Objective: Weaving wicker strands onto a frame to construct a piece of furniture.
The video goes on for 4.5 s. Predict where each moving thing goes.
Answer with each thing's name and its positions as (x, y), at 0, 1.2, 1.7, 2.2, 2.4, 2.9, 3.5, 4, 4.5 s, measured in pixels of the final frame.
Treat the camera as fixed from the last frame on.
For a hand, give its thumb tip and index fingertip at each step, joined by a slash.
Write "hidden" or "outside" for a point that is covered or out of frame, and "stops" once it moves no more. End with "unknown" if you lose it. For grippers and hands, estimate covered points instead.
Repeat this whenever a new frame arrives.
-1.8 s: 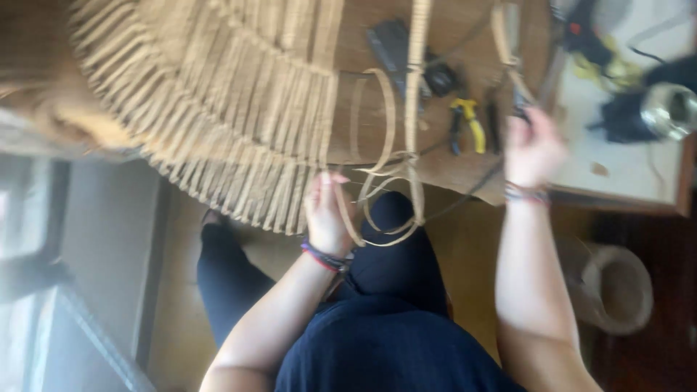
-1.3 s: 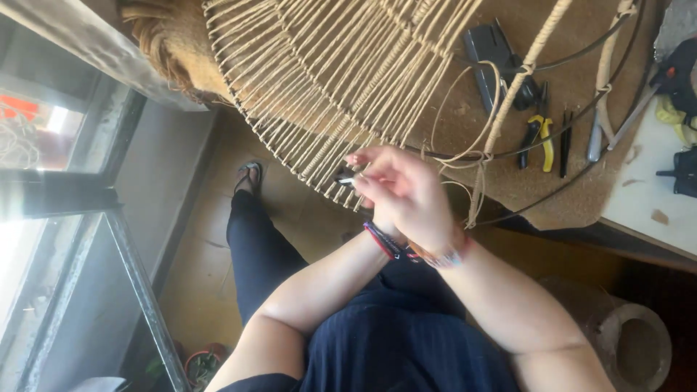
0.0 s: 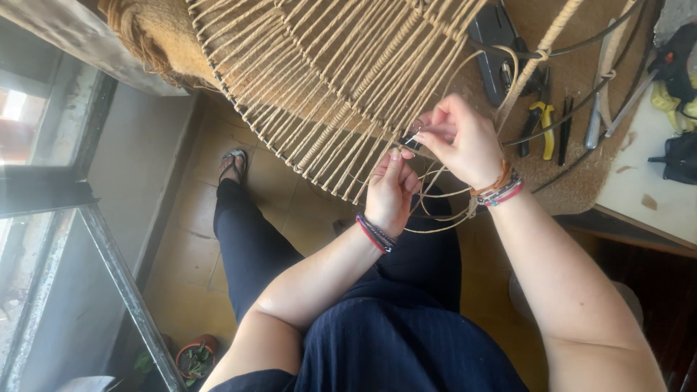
long tan wicker strand: (430, 180) (450, 228) (488, 277) (435, 274) (427, 281) (453, 251) (410, 244) (412, 224) (433, 285)
left hand: (395, 151)/(409, 155) (463, 236)/(461, 230) (400, 255)/(403, 255) (399, 270)/(395, 268) (376, 262)/(391, 241) (440, 241)/(430, 200) (397, 264)/(420, 246) (407, 257)/(427, 245) (402, 289)/(412, 299)
right hand: (418, 136)/(436, 122) (499, 226)/(498, 224) (582, 236)/(555, 255) (495, 265)/(473, 236) (483, 273)/(467, 269) (497, 223)/(494, 218) (425, 288)/(425, 295) (412, 278)/(412, 289) (440, 248)/(416, 241)

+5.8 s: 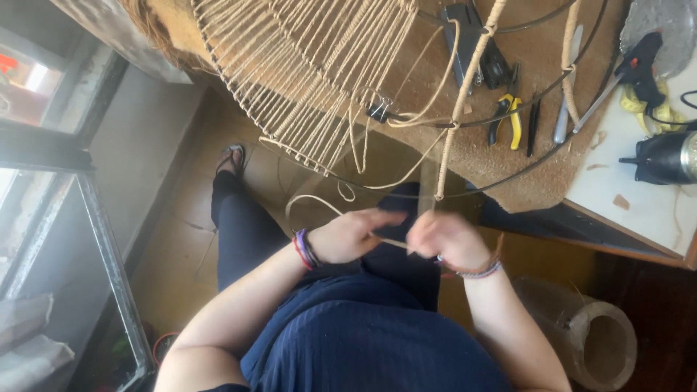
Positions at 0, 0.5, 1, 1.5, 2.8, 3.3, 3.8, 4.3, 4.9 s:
long tan wicker strand: (392, 242) (370, 220) (383, 241) (385, 233) (378, 208) (392, 207) (389, 243) (376, 212) (412, 121)
left hand: (373, 234)/(391, 224) (331, 173)/(343, 159) (362, 246)/(358, 243) (347, 257)/(362, 244) (380, 214)/(406, 203) (375, 243)/(385, 248) (358, 240)/(364, 241) (365, 222)/(396, 212) (427, 137)/(447, 106)
right hand: (429, 217)/(421, 241) (397, 231)/(385, 221) (426, 193)/(401, 188) (441, 211)/(416, 213) (385, 246)/(379, 247) (400, 235)/(387, 221) (432, 216)/(407, 208) (400, 237)/(388, 237) (401, 236)/(387, 213)

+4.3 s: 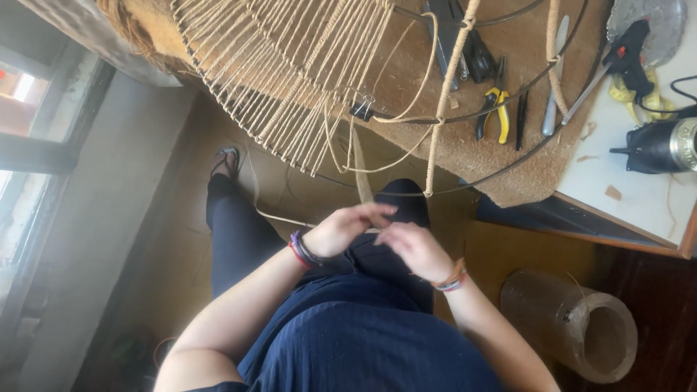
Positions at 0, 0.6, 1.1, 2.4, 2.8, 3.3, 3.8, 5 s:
long tan wicker strand: (368, 212) (401, 121) (394, 190) (378, 241) (401, 215) (399, 181) (386, 242) (380, 202)
left hand: (358, 223)/(388, 213) (415, 136)/(434, 105) (386, 217)/(405, 219) (357, 241)/(361, 238) (366, 236)/(368, 233) (372, 219)/(395, 216) (368, 252)/(372, 252) (376, 225)/(391, 222)
right hand: (393, 237)/(381, 238) (394, 236)/(379, 214) (385, 255)/(378, 256) (422, 224)/(399, 216) (412, 237)/(398, 247) (385, 250)/(377, 250) (417, 226)/(397, 232) (397, 248)/(388, 251)

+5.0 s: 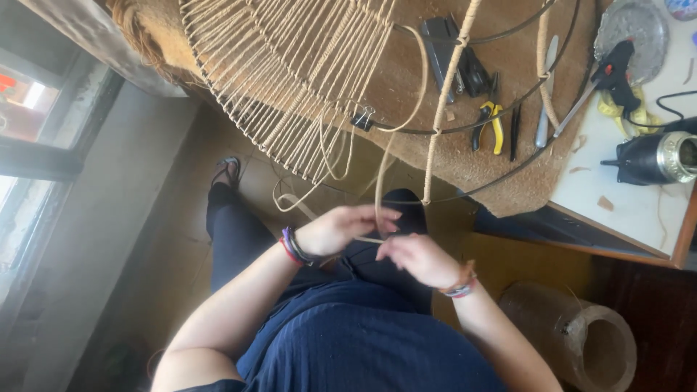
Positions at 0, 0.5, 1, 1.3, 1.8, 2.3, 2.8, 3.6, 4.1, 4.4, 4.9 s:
long tan wicker strand: (378, 207) (371, 259) (435, 255) (425, 225) (424, 198) (401, 221) (401, 205) (387, 261) (393, 212) (389, 250) (385, 222)
left hand: (374, 229)/(388, 226) (382, 184)/(398, 167) (404, 267)/(406, 248) (384, 248)/(375, 266) (418, 230)/(423, 231) (387, 243)/(380, 228) (387, 261)/(372, 270) (366, 267)/(355, 270) (371, 236)/(397, 215) (357, 247)/(362, 243) (374, 233)/(392, 218)
right hand: (395, 252)/(386, 256) (385, 261)/(372, 236) (465, 207)/(440, 231) (406, 238)/(381, 221) (378, 248)/(377, 243) (420, 162)/(407, 159) (406, 244)/(389, 223) (405, 239)/(388, 232) (399, 250)/(392, 254) (420, 234)/(398, 224) (390, 257)/(387, 260)

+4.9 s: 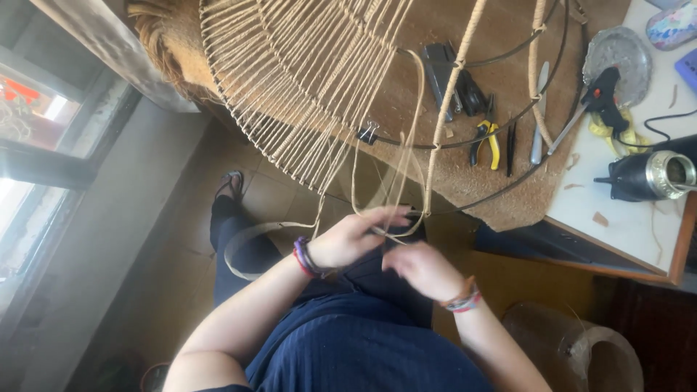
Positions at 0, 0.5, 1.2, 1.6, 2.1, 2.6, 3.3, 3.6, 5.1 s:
long tan wicker strand: (390, 226) (404, 216) (385, 199) (383, 207) (384, 209) (394, 218) (381, 202) (428, 236) (385, 236)
left hand: (379, 236)/(398, 222) (386, 239)/(405, 244) (382, 214)/(388, 233) (381, 220)/(382, 247) (374, 233)/(390, 232) (376, 240)/(377, 251) (377, 168)/(391, 166) (416, 230)/(403, 240) (369, 213)/(384, 212)
right hand: (394, 261)/(391, 264) (394, 258)/(387, 254) (393, 197)/(387, 175) (391, 195)/(375, 187) (376, 266)/(378, 269) (398, 238)/(387, 227) (458, 190)/(443, 180) (476, 165)/(425, 168) (387, 258)/(380, 262)

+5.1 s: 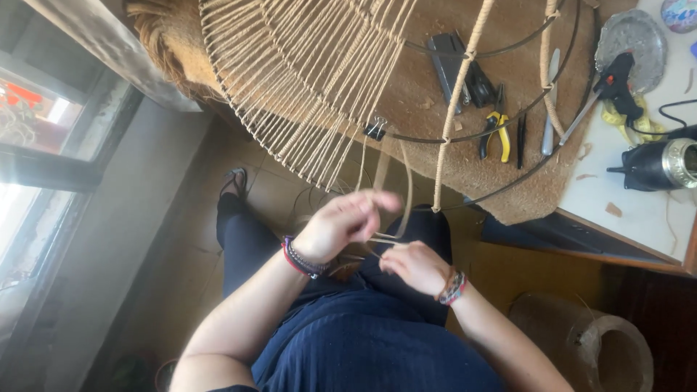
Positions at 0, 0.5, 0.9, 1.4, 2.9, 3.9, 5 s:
black binder clip: (375, 131) (375, 131) (375, 131) (375, 131) (375, 131) (375, 131) (408, 102)
long tan wicker strand: (387, 237) (394, 257) (392, 251) (379, 229) (387, 220) (384, 231) (342, 191)
left hand: (370, 216)/(385, 214) (377, 271)/(377, 278) (378, 260)/(378, 259) (375, 212)/(397, 208) (391, 232)/(408, 211) (366, 230)/(372, 225) (332, 203)/(344, 209)
right hand: (390, 259)/(383, 263) (421, 225)/(400, 230) (417, 213)/(394, 213) (395, 268)/(386, 274) (399, 262)/(394, 271) (422, 218)/(404, 227) (413, 107)/(420, 96)

